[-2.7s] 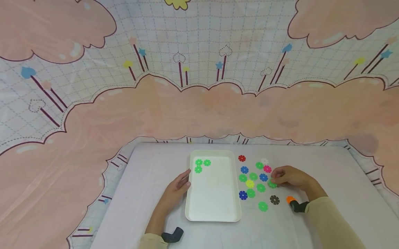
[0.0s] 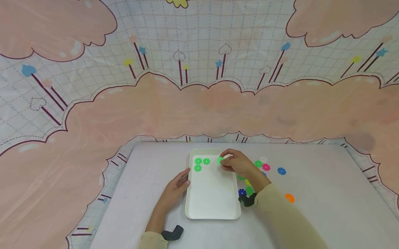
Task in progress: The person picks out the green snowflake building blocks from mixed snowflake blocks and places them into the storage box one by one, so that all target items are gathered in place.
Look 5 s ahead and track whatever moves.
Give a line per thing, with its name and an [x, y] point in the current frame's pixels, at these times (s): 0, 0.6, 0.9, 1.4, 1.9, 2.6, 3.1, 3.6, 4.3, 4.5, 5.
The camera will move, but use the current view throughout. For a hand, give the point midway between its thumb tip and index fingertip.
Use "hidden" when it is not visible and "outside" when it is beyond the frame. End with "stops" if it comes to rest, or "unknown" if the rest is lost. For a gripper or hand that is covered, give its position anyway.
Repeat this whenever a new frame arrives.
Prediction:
green snowflake block: [221, 161] [210, 166] [207, 169] stops
right hand: [216, 160] [206, 165] [203, 168] stops

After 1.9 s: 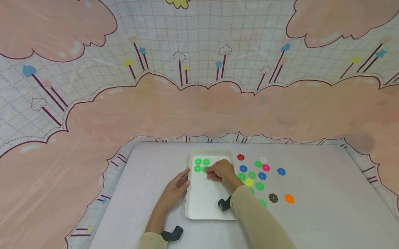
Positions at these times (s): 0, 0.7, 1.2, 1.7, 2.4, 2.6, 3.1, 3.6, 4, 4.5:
right hand: [204, 170] [204, 169] [204, 170] [204, 170] [203, 170] [204, 170] [203, 169] [208, 159] [223, 153] [242, 155]

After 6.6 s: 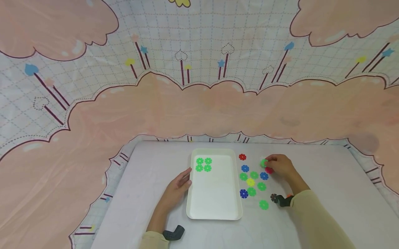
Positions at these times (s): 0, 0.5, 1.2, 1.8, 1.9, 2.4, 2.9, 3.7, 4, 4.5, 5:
green snowflake block: [264, 163] [259, 164] [247, 162] [235, 161] [232, 161] [222, 163] [214, 166] [202, 176] stops
right hand: [260, 162] [255, 163] [242, 160] [229, 159] [228, 159] [218, 162] [210, 166] [200, 176] stops

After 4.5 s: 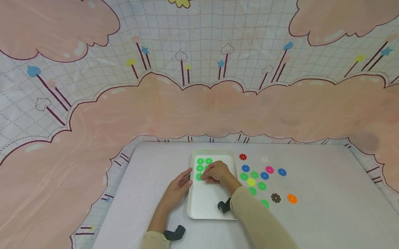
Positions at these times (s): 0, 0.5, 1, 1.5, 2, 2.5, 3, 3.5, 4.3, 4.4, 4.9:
right hand: [199, 176] [199, 175] [199, 175] [199, 175] [199, 175] [199, 174] [206, 168] [227, 164] [253, 179] [255, 180] [257, 186]

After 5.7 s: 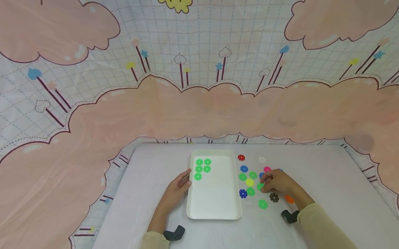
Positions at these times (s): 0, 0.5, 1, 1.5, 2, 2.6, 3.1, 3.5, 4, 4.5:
green snowflake block: [261, 187] [261, 188] [261, 187] [261, 182] [257, 180] [248, 177] [241, 171] [233, 169] [223, 168] [215, 171]
right hand: [257, 187] [258, 188] [258, 187] [257, 183] [253, 180] [244, 175] [235, 169] [228, 168] [218, 167] [211, 170]

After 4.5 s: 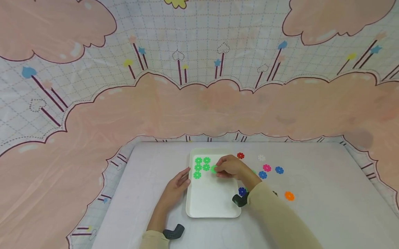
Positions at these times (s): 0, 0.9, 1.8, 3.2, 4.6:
green snowflake block: [214, 169] [207, 175] stops
right hand: [210, 169] [205, 174] [204, 174] [204, 174] [204, 169]

